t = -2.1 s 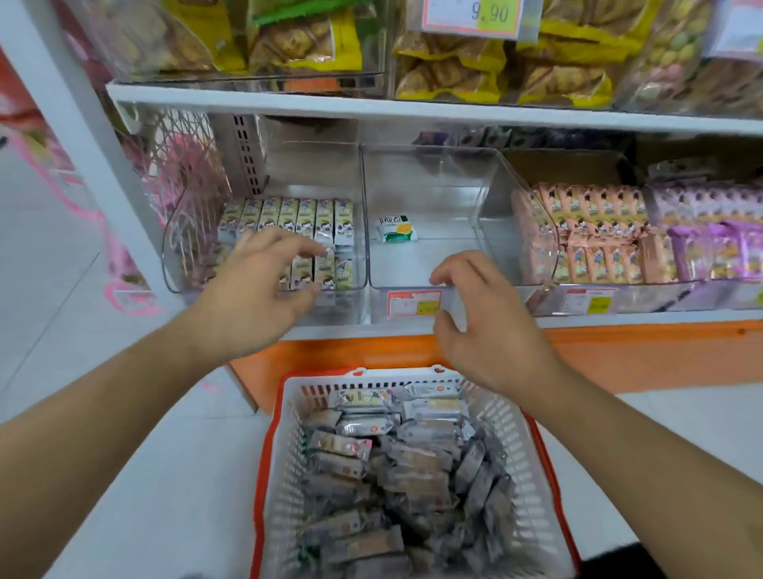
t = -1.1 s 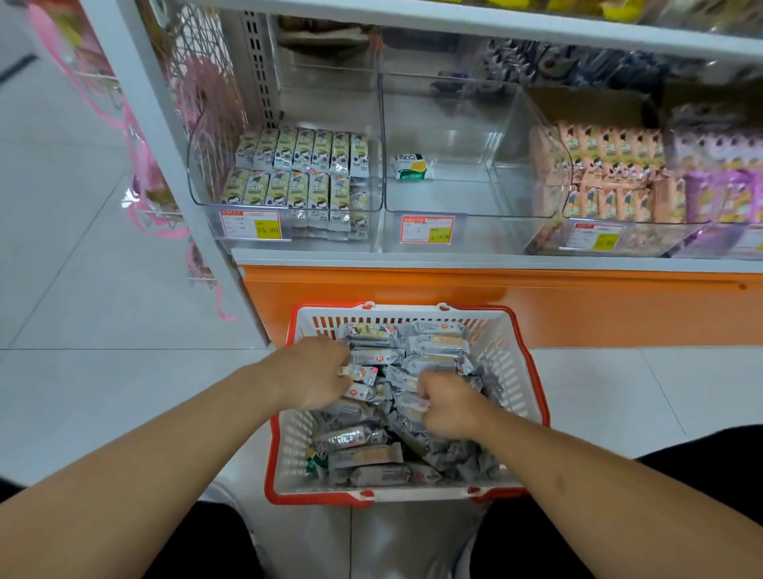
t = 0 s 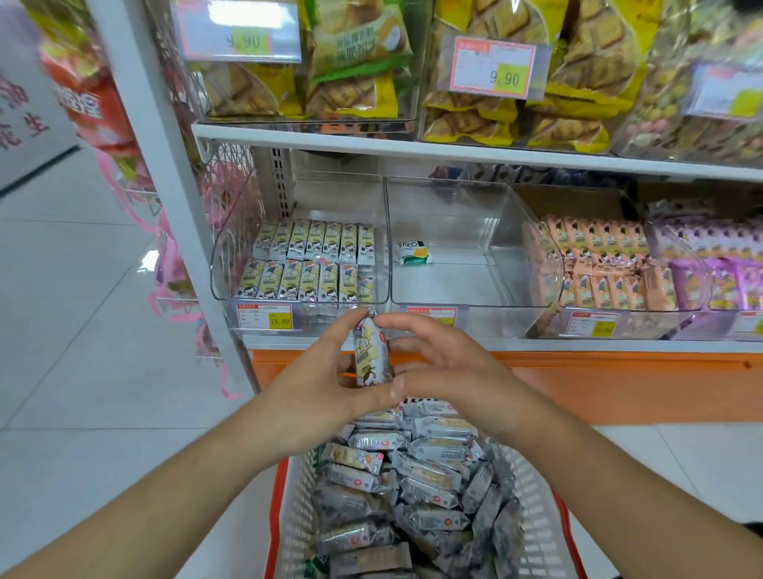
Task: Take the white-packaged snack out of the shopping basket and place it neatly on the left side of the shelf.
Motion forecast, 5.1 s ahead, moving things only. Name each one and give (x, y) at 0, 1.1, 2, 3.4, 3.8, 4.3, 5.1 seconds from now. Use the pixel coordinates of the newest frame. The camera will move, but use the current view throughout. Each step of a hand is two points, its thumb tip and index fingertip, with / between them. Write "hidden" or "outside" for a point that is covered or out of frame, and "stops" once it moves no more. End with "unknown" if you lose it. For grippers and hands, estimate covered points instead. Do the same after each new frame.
white wrapped snack bar: (371, 351) (366, 286) stops
white wrapped snack bar: hidden hidden hidden (353, 391) (328, 339) (266, 230) (261, 230)
left hand: (407, 388)/(372, 298) (370, 316)/(370, 260) (325, 373)/(331, 358) (379, 387)/(363, 392) (327, 304)/(322, 322) (244, 266)/(243, 309) (297, 318)/(301, 332)
right hand: (390, 386)/(372, 322) (435, 308)/(435, 285) (436, 391)/(432, 373) (379, 412)/(365, 369) (317, 368)/(332, 302) (254, 241)/(273, 212) (327, 295)/(324, 288)

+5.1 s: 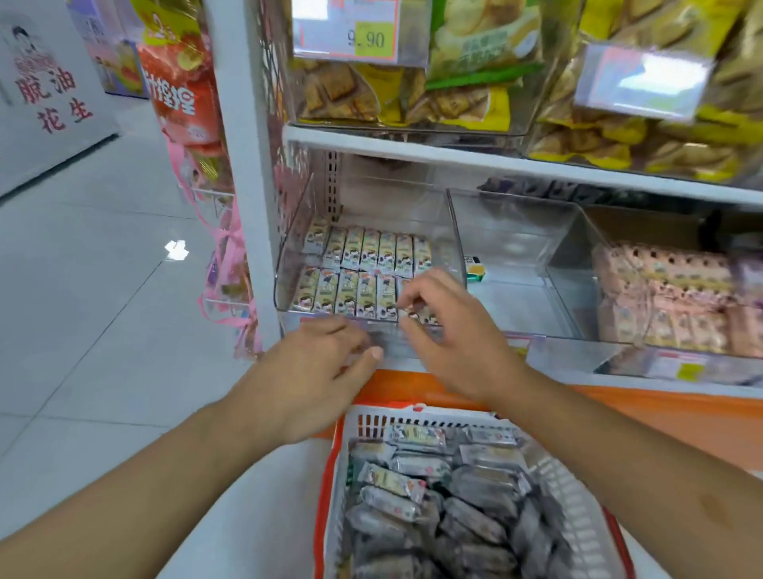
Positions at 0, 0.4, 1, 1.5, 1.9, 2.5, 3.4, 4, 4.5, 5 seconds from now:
white wrapped snack bar: (392, 482) (392, 482) (419, 480) (425, 414) (419, 403) (338, 238) stops
white wrapped snack bar: (492, 456) (492, 456) (492, 456) (492, 456) (492, 456) (492, 456) (492, 456) (498, 460) (471, 446) (454, 386)
left hand: (378, 343)/(372, 355) (368, 505)/(349, 515) (378, 478)/(368, 480) (447, 411)/(436, 423) (436, 382)/(417, 410) (338, 302)/(324, 326) (376, 372)/(365, 341) (379, 523)/(342, 519) (426, 455)/(420, 468) (444, 365)/(441, 376)
right hand: (405, 318)/(403, 310) (419, 508)/(405, 469) (439, 493)/(428, 469) (432, 449)/(428, 372) (409, 432)/(412, 365) (323, 245)/(336, 214) (428, 393)/(424, 395) (497, 513)/(476, 467) (477, 443)/(470, 421) (470, 451)/(479, 401)

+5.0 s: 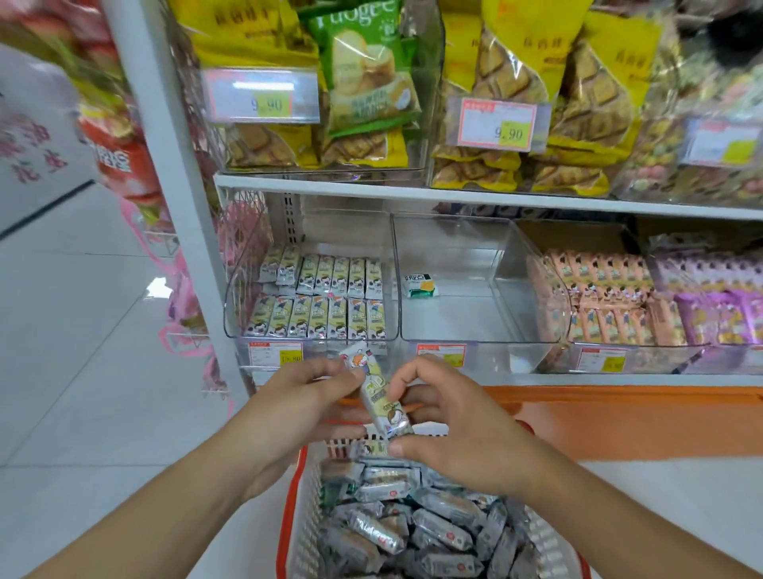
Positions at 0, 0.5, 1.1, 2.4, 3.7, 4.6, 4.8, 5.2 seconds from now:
white wrapped snack bar: (378, 392) (360, 358) (307, 266) stops
white wrapped snack bar: hidden hidden hidden (442, 481) (365, 388) (322, 264) stops
left hand: (365, 373)/(366, 383) (333, 328)/(345, 341) (291, 323)/(282, 344) (341, 489)/(316, 457) (364, 361)/(363, 371) (289, 328)/(295, 336) (292, 331)/(296, 338) (330, 381)/(330, 376)
right hand: (389, 449)/(394, 402) (350, 397)/(353, 318) (299, 277)/(309, 243) (469, 502)/(455, 449) (357, 427)/(354, 340) (313, 274)/(321, 244) (312, 275)/(318, 240) (368, 340)/(344, 341)

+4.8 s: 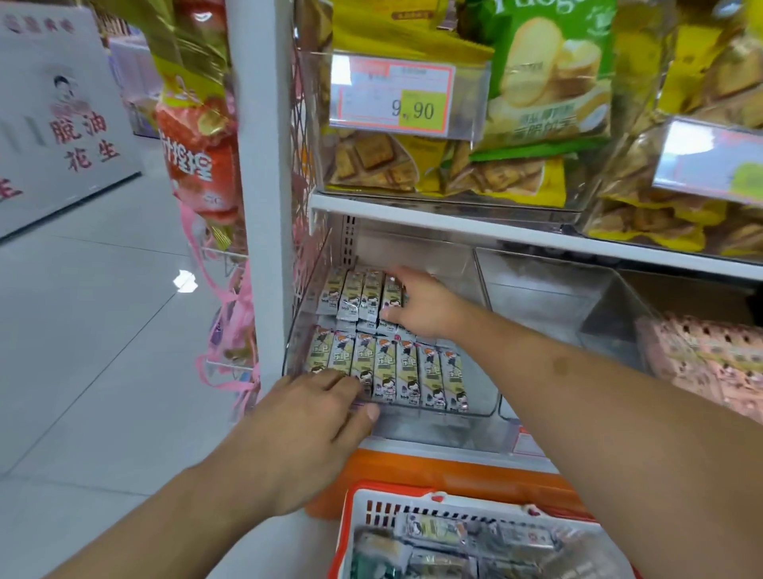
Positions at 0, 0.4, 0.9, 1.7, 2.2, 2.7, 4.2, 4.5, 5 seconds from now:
white wrapped snack bar: hidden hidden hidden (470, 526) (487, 474) (429, 308) (408, 302) stops
left hand: (378, 402)/(369, 399) (424, 479)/(416, 464) outside outside/(480, 457) (522, 572)/(499, 404) (450, 338)/(420, 274) outside outside outside
right hand: (380, 313)/(389, 270) (468, 421)/(439, 419) outside (497, 544)/(486, 470) (516, 453)/(505, 444) (547, 426)/(539, 403) outside outside outside/(486, 552)

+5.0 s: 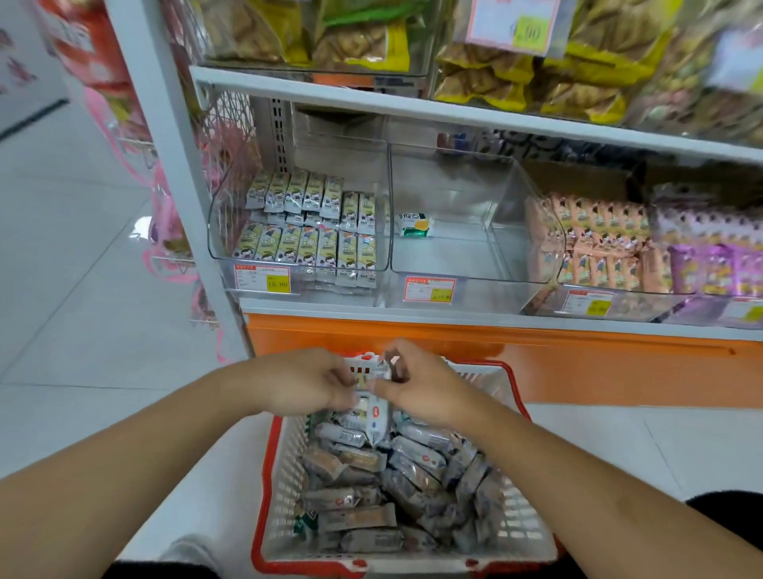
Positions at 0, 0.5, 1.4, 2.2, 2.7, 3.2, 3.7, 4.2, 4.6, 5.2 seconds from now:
white wrapped snack bar: (378, 400) (364, 323) (360, 313) (349, 196) stops
white wrapped snack bar: hidden hidden hidden hidden hidden hidden hidden (361, 410) (360, 339) (361, 295)
left hand: (363, 396)/(356, 386) (363, 319)/(363, 321) (363, 322)/(352, 310) (275, 248)/(282, 264) (285, 254)/(286, 268) (340, 335)/(334, 346) (295, 411)/(292, 408) (352, 413)/(356, 389) (379, 332)/(359, 330) (368, 339)/(367, 243)
right hand: (364, 383)/(379, 363) (370, 319)/(376, 259) (339, 343)/(342, 272) (331, 207)/(342, 172) (330, 207)/(343, 175) (364, 327)/(366, 316) (316, 495)/(305, 452) (377, 410)/(354, 395) (379, 361)/(370, 278) (374, 337)/(368, 243)

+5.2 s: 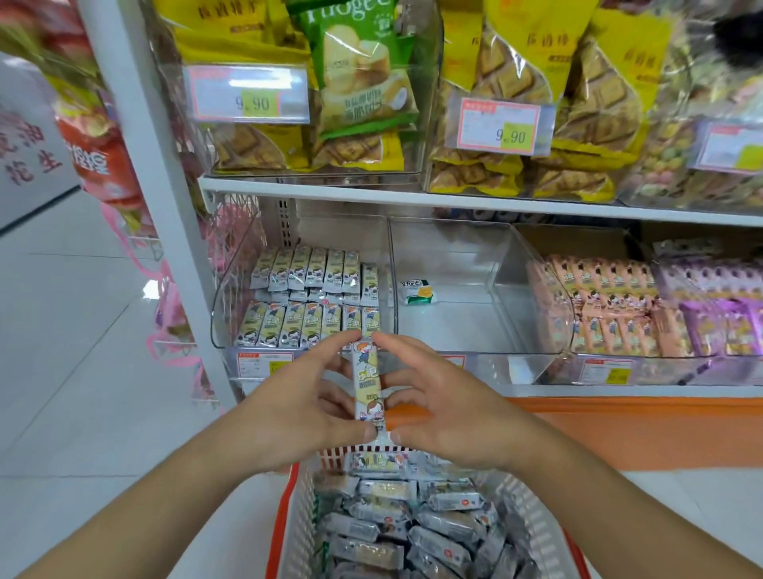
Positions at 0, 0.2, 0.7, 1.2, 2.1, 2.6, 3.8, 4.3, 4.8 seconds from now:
white wrapped snack bar: (367, 384) (362, 337) (373, 273) stops
white wrapped snack bar: hidden hidden hidden hidden (430, 571) (408, 559) (266, 306) (248, 310) (248, 310)
left hand: (377, 440)/(371, 332) (377, 370)/(361, 283) (379, 284)/(368, 245) (377, 284)/(368, 239) (337, 548)/(278, 503) (327, 536)/(298, 503) (231, 319)/(226, 357) (237, 318)/(222, 356) (314, 549)/(293, 502)
right hand: (383, 435)/(372, 331) (421, 362)/(418, 304) (433, 356)/(430, 331) (428, 355)/(429, 334) outside/(449, 532) (445, 571)/(423, 549) (249, 323)/(266, 281) (256, 322)/(261, 297) outside/(341, 570)

